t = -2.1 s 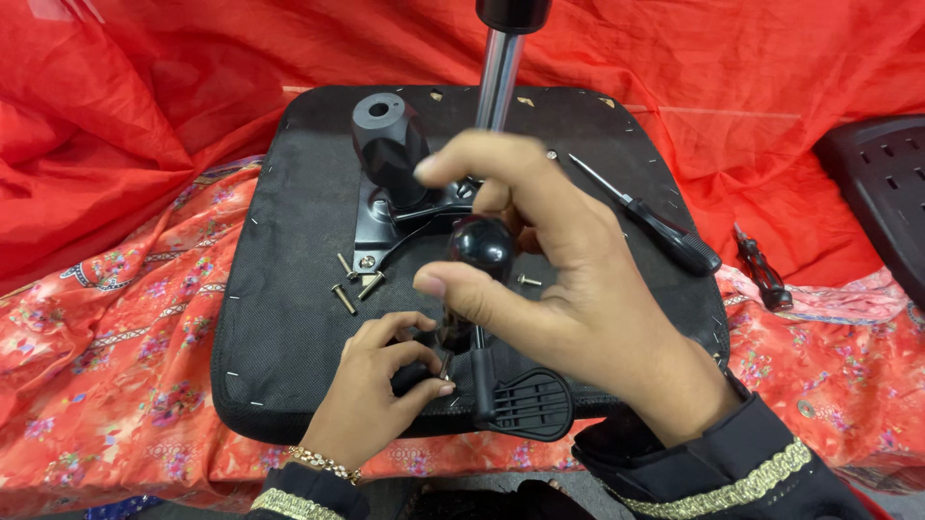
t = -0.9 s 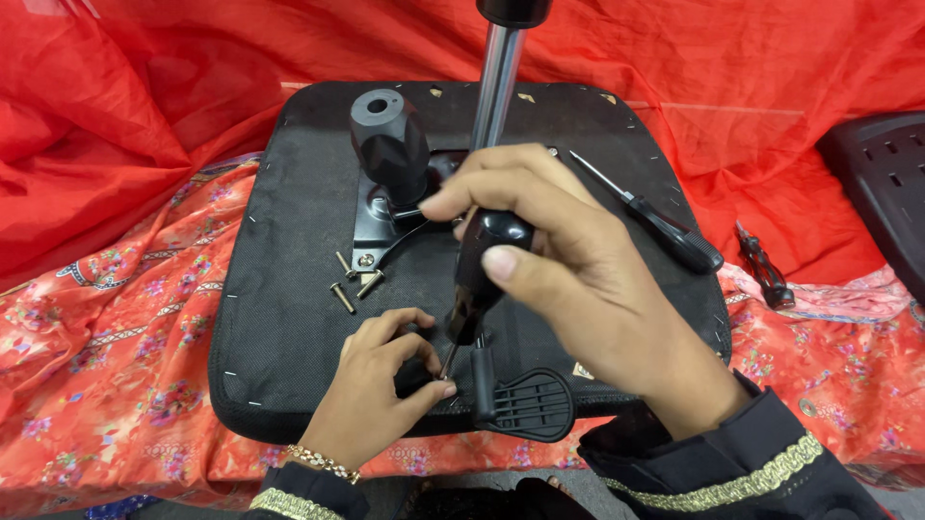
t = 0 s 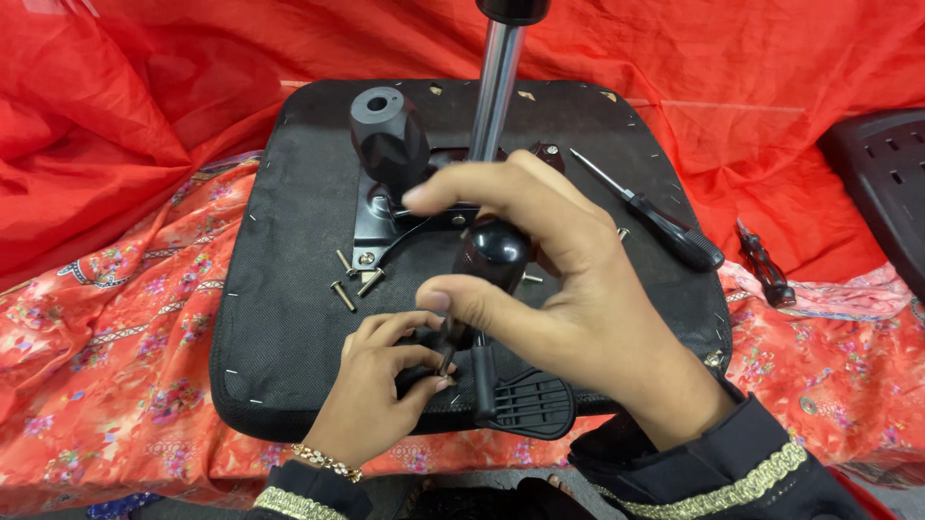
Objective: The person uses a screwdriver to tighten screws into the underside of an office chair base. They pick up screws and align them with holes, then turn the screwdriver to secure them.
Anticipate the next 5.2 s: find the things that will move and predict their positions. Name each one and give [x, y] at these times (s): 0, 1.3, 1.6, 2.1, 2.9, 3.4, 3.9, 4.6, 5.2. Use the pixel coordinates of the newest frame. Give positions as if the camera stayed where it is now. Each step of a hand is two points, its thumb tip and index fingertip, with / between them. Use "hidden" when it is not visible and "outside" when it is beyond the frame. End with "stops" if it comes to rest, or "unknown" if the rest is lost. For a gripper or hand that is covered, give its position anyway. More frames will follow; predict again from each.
large black-handled screwdriver: [480, 282] [480, 288] [465, 285] [455, 280] [502, 283] [496, 280] [491, 277] [486, 270] [474, 262]
left hand: [443, 386]/[445, 372] [481, 342]/[454, 286] [477, 349]/[461, 278] [462, 318]/[465, 279] [473, 332]/[486, 292] [490, 341]/[481, 290] [470, 338]/[479, 292] [447, 400]/[432, 385] [447, 395]/[438, 385]
right hand: [429, 298]/[426, 208] [450, 246]/[433, 235] [455, 263]/[423, 241] [464, 271]/[431, 216] [496, 317]/[452, 244] [446, 283]/[485, 254] [487, 305]/[449, 210] [423, 284]/[464, 209] [479, 248]/[441, 185]

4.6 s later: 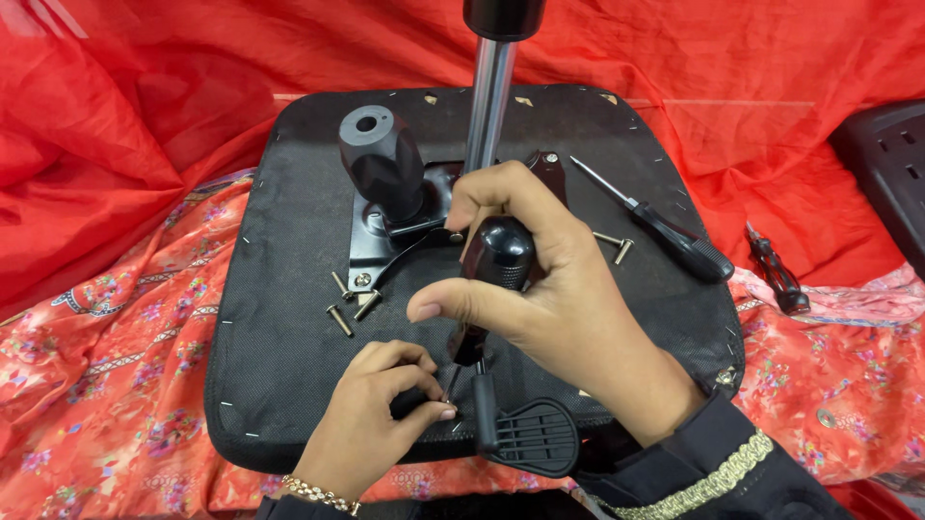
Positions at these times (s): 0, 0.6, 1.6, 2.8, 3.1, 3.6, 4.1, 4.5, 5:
large black-handled screwdriver: [483, 289] [469, 283] [450, 296] [461, 290] [456, 292] [501, 283] [512, 288] [510, 286] [627, 221]
silver screw: [367, 305] [367, 305] [367, 305] [367, 305] [367, 305] [367, 305] [366, 310] [379, 292] [625, 106]
left hand: [450, 413]/[433, 398] [449, 408]/[440, 398] [459, 412]/[437, 346] [445, 343]/[454, 322] [412, 338]/[416, 318] [345, 335]/[341, 307] [379, 319]/[368, 303] [358, 294]/[351, 290] [489, 190]/[501, 146]
right hand: [418, 305]/[458, 226] [473, 268]/[433, 203] [414, 328]/[433, 237] [437, 318]/[465, 237] [417, 324]/[471, 240] [481, 264]/[506, 215] [487, 270]/[517, 228] [482, 326]/[518, 228] [635, 203]/[648, 166]

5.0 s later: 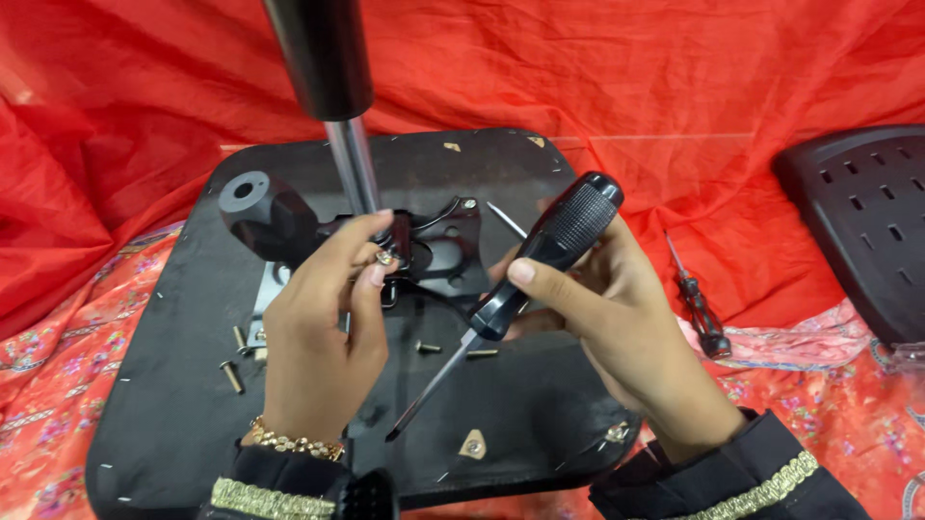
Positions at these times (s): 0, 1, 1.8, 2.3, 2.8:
large black-handled screwdriver: [523, 282] [622, 177] [648, 51] [647, 40] [629, 14]
silver screw: [383, 259] [503, 161] [539, 83] [542, 83] [547, 76]
left hand: [375, 266]/[379, 221] [481, 192]/[481, 179] [512, 107]/[509, 97] [513, 110]/[506, 100] [514, 103]/[509, 91]
right hand: [525, 267]/[543, 220] [637, 147]/[621, 150] [645, 51]/[665, 26] [643, 39]/[684, 7] [619, 21]/outside

